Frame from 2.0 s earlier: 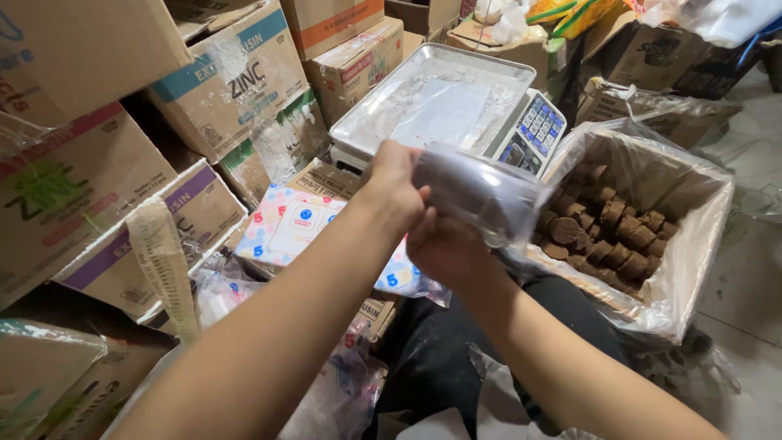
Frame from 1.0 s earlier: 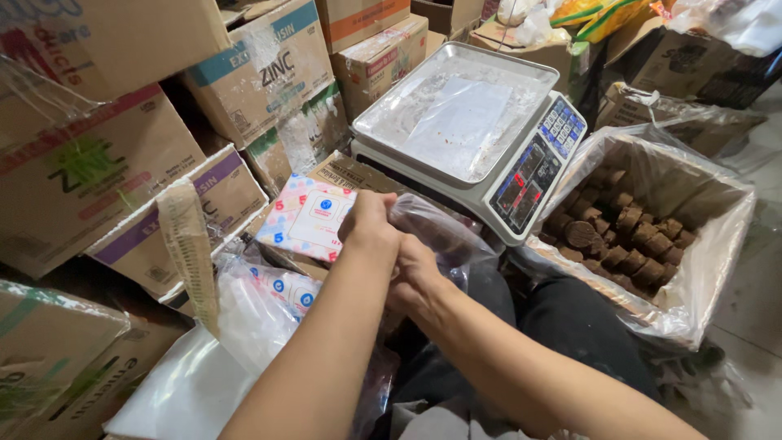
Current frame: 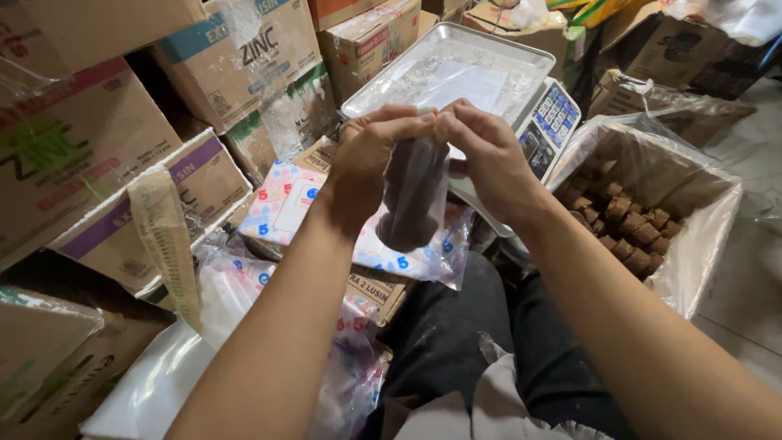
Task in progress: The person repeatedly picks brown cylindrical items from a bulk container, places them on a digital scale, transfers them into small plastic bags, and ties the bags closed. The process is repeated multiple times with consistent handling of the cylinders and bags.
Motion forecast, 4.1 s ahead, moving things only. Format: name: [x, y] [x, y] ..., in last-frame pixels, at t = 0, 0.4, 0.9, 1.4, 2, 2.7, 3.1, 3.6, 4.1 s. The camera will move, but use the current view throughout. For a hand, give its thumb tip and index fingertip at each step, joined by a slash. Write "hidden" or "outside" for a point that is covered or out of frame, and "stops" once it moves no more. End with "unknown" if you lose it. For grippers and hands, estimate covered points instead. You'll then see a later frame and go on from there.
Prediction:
small plastic bag of brown cylinders: [413, 193] [424, 214] [418, 217] [411, 219] [413, 215] [418, 209] stops
left hand: [418, 122]/[430, 118] [433, 145]/[425, 144] [414, 182]/[419, 163] [392, 150]/[374, 137] [391, 163]/[369, 144] [399, 165]/[373, 143] [406, 165]/[403, 162] [415, 173]/[408, 171] [418, 170]/[408, 160]
right hand: [445, 118]/[428, 127] [440, 131]/[426, 145] [413, 169]/[416, 163] [404, 164]/[413, 161] [406, 170]/[403, 170] [413, 166]/[445, 146] [425, 164]/[455, 139] [422, 164]/[462, 124] [422, 174]/[440, 133]

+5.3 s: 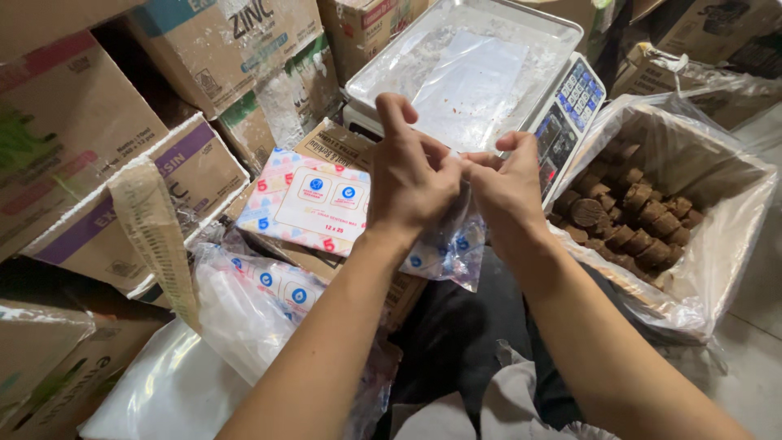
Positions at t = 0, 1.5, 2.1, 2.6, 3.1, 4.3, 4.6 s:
small plastic bag of brown cylinders: [457, 208] [450, 217] [433, 217] [466, 216] [461, 238] [526, 192] [475, 202]
left hand: [454, 150]/[411, 114] [443, 159]/[428, 119] [470, 156]/[403, 78] [461, 194]/[471, 169] [484, 169]/[487, 170] [452, 136]/[464, 142] [413, 166]/[410, 178]
right hand: [459, 162]/[497, 138] [468, 166]/[493, 151] [446, 190]/[451, 166] [469, 139]/[466, 141] [503, 166]/[461, 110] [482, 179]/[456, 167] [412, 199]/[395, 200]

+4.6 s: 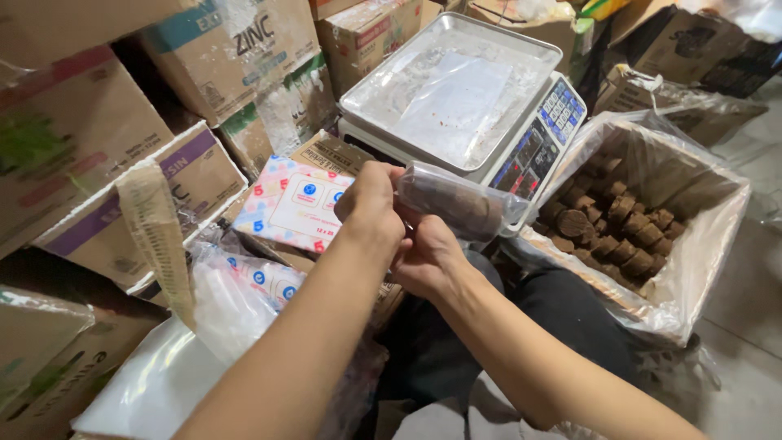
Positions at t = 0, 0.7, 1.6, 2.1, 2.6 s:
small plastic bag of brown cylinders: [457, 204] [407, 176] [435, 200] hidden hidden
left hand: [399, 169]/[397, 180] [386, 166]/[383, 173] [433, 163]/[430, 158] [415, 174]/[420, 162] [412, 175]/[404, 159]
right hand: [399, 201]/[384, 202] [390, 201]/[395, 208] [443, 145]/[433, 153] [423, 176]/[426, 167] [411, 172]/[416, 166]

